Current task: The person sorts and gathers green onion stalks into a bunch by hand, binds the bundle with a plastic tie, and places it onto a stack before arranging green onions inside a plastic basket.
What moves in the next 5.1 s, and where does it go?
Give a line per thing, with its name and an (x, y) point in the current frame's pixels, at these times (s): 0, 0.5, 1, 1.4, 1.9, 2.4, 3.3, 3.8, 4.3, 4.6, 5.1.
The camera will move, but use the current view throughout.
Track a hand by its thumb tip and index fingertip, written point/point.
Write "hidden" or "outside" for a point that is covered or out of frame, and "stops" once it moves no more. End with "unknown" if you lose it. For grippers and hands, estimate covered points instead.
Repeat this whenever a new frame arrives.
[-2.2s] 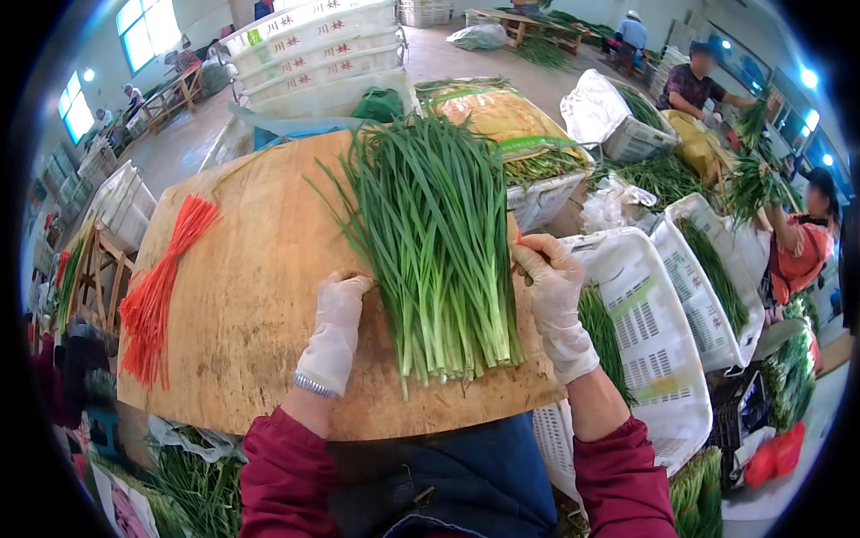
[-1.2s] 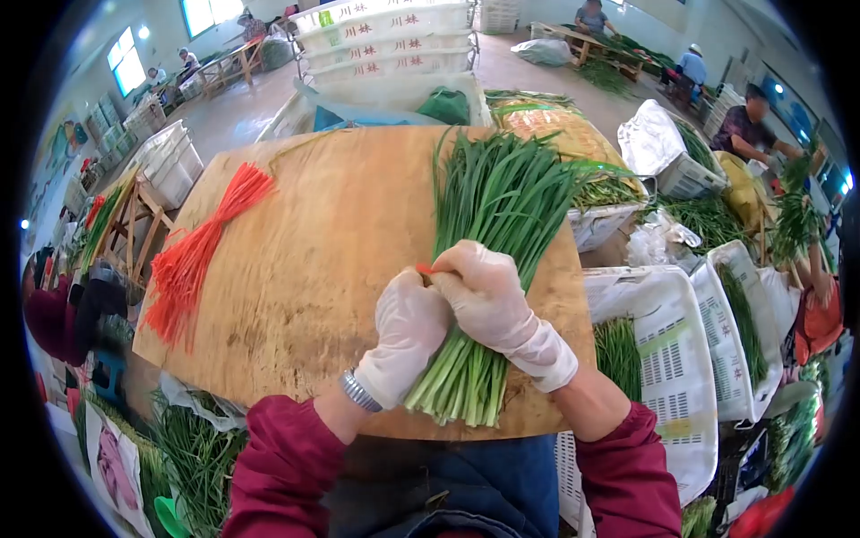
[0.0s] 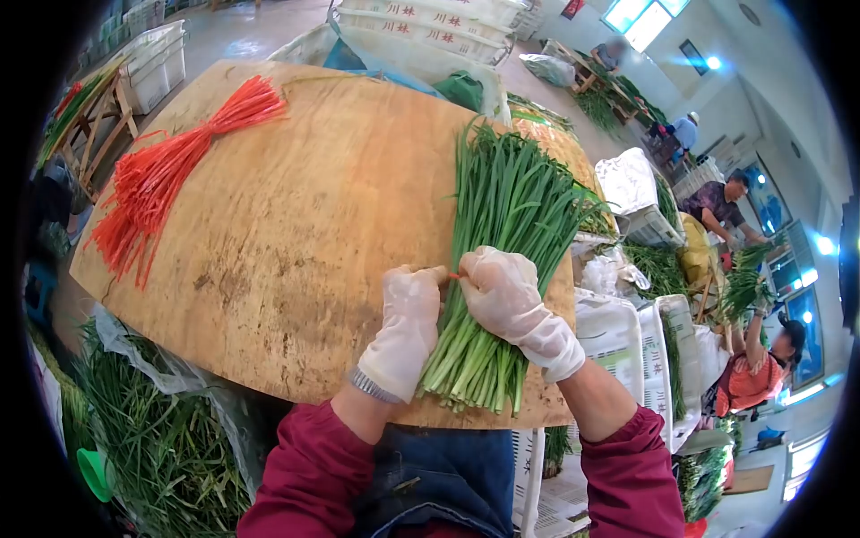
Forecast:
bunch of green onions: (504, 262) (502, 261) (498, 260) (500, 265) (498, 271) (506, 280) (496, 260) (481, 239) (677, 194) (596, 203) (609, 194)
red plastic tie: (454, 276) (451, 277) hidden hidden hidden hidden (490, 287) (484, 293) (608, 290) (531, 297) (531, 286)
left hand: (441, 267)/(442, 273) (441, 268)/(442, 267) (450, 276)/(454, 273) (446, 270)/(442, 269) (451, 268)/(443, 269) (468, 264)/(462, 261) (453, 250)/(448, 267) (451, 260)/(443, 265) (573, 219)/(576, 201) (494, 251)/(502, 239) (496, 253)/(509, 235)
right hand: (469, 279)/(471, 277) (463, 282)/(464, 279) (460, 283)/(462, 280) (461, 279)/(463, 277) (468, 269)/(462, 249) (472, 282)/(487, 236) (553, 255)/(538, 268) (512, 183)/(500, 187) (759, 182)/(746, 156) (655, 206)/(656, 201) (684, 197)/(669, 189)

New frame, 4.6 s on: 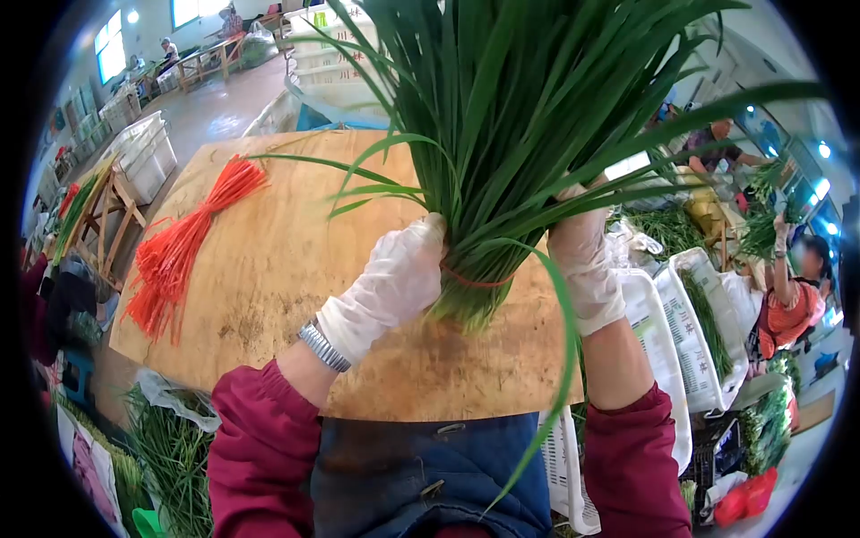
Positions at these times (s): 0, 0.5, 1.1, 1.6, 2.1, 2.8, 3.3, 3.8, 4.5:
bunch of green onions: (504, 182) (512, 169) (495, 160) (412, 263) (429, 263) (424, 252) (418, 248) stops
red plastic tie: (477, 282) (476, 272) (473, 274) (481, 290) (497, 278) stops
left hand: (432, 251)/(437, 239) (436, 252)/(443, 234) (454, 271)/(448, 256) (453, 284)/(459, 293) (481, 268)/(481, 274) (488, 279)/(483, 277) (492, 283)/(487, 280) (486, 281)/(479, 279) (482, 278)/(475, 277)
right hand: (548, 163)/(553, 158) (570, 143)/(558, 142) (545, 149)/(525, 148) (456, 164)/(465, 157) (562, 373)/(564, 366) (498, 360)/(499, 352) (485, 350)/(479, 332) (494, 359)/(481, 332) (480, 343)/(480, 331)

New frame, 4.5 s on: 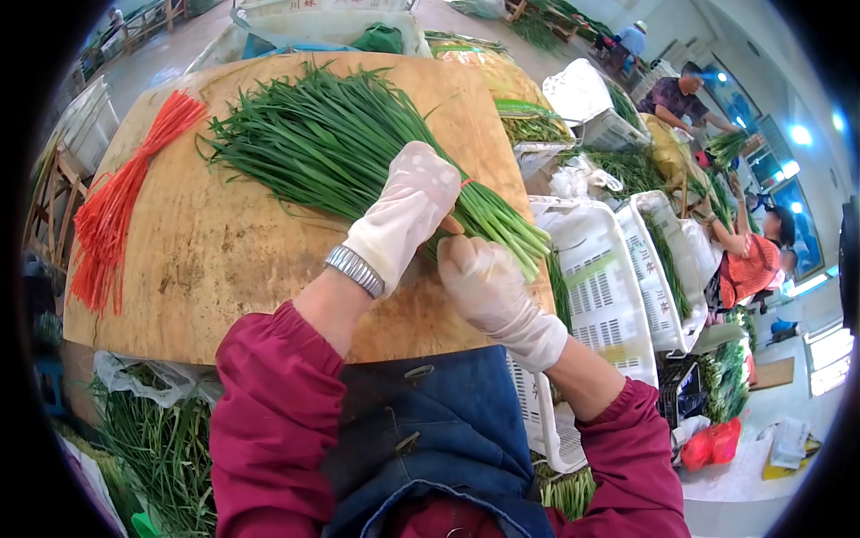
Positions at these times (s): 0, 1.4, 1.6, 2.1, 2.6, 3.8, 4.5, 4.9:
bunch of green onions: (374, 164) (359, 188) (355, 183) (353, 183) (345, 185) (347, 211) (368, 214) (377, 218)
red plastic tie: (465, 184) (446, 190) (447, 188) (442, 196) (430, 217) (428, 223) (457, 208) (461, 244)
left hand: (448, 190)/(439, 190) (429, 185)/(430, 199) (429, 185)/(428, 198) (426, 189)/(425, 202) (410, 211)/(410, 221) (398, 256)/(393, 248) (446, 239)/(442, 259) (445, 261)/(450, 276)
right hand: (449, 264)/(448, 250) (489, 308)/(489, 293) (485, 295)/(488, 290) (485, 300)/(491, 299) (414, 261)/(454, 182) (414, 248)/(462, 187) (444, 261)/(475, 189) (456, 259)/(482, 187)

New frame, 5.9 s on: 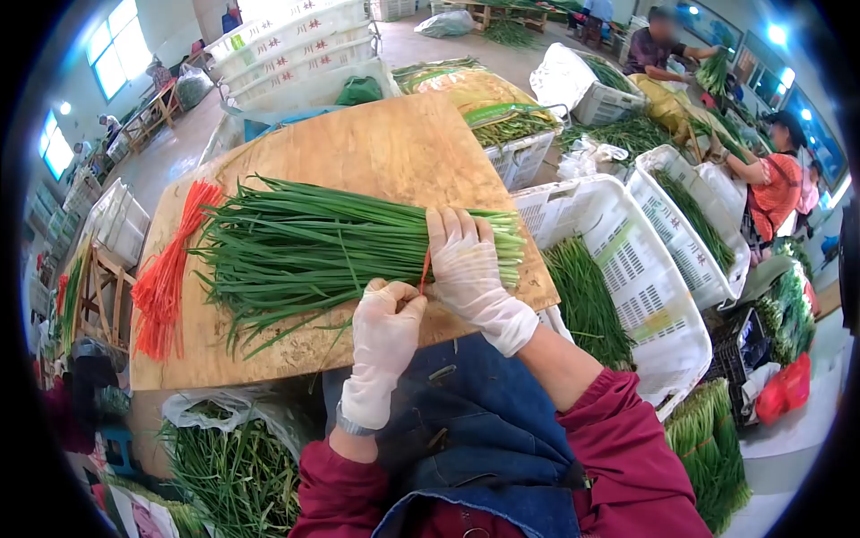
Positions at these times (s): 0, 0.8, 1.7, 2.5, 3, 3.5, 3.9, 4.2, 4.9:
bunch of green onions: (360, 247) (360, 215) (355, 219) (351, 225) (365, 237) (369, 239) (389, 235) stops
red plastic tie: (426, 266) (431, 217) (423, 227) (433, 256) (435, 265) (434, 252) (434, 241) stops
left hand: (416, 297)/(412, 297) (367, 309)/(370, 309) (401, 250)/(404, 253) (414, 263)/(422, 271) (422, 272)/(423, 287) (413, 236)/(415, 244) (441, 257)/(438, 208) (411, 208)/(412, 177) (388, 206)/(390, 203)
right hand: (428, 276)/(437, 209) (443, 198)/(465, 178) (426, 254)/(442, 184) (434, 244)/(431, 184) (440, 242)/(442, 201) (431, 264)/(435, 218) (586, 253)/(598, 231) (582, 289)/(582, 277) (567, 294)/(566, 283)

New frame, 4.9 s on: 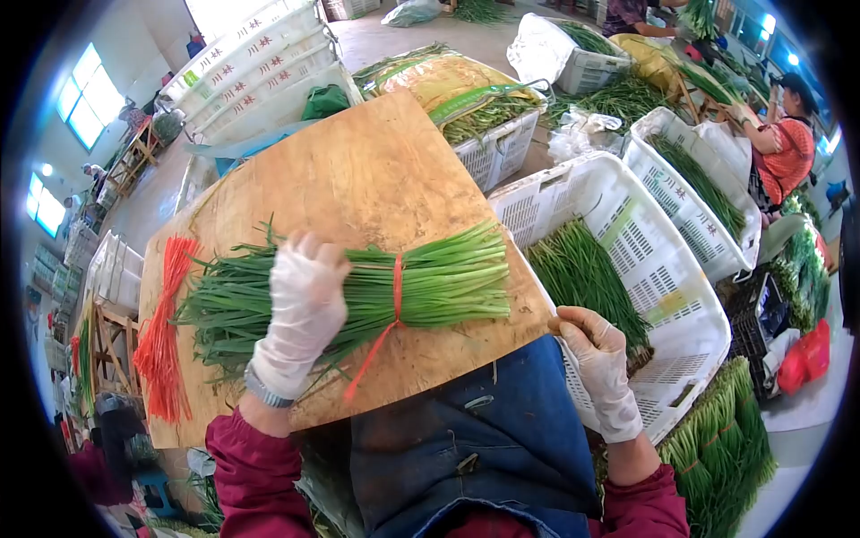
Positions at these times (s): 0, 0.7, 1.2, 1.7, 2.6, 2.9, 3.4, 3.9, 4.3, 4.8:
bunch of green onions: (349, 293) (374, 297) (373, 255) (537, 294) (636, 321) (661, 345) (704, 383) (697, 442) outside outside
red plastic tie: (398, 291) (398, 291) (322, 252) (632, 228) (732, 282) (727, 298) (744, 361) (750, 428) hidden hidden
left hand: (334, 267)/(334, 265) (425, 409)/(429, 351) (405, 279)/(406, 197) (689, 238)/(641, 159) (407, 356)/(416, 337) (580, 291)/(569, 248) (671, 416)/(682, 358) (652, 413)/(654, 385) (608, 388)/(606, 380) (600, 397)/(602, 385)
right hand: (561, 328)/(560, 312) (572, 336)/(569, 320) (588, 347)/(577, 332) (646, 300)/(553, 205) (722, 299)/(706, 287) (720, 330)/(702, 316) (725, 388)/(715, 369) (724, 458)/(726, 444) unknown

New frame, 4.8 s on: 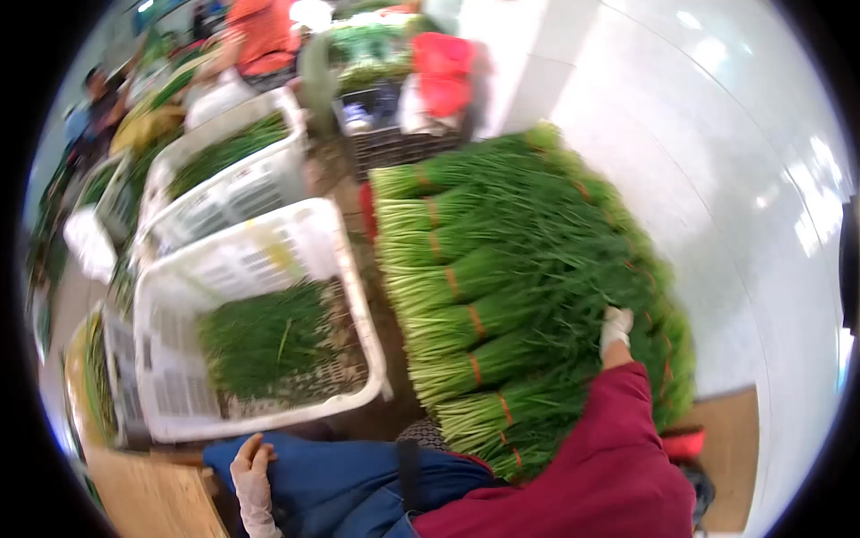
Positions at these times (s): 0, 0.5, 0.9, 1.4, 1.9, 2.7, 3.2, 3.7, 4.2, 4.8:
left hand: (261, 450)/(259, 436) outside unknown
right hand: (606, 307)/(613, 308) (482, 236)/(476, 219) (209, 534)/(207, 531) outside outside unknown

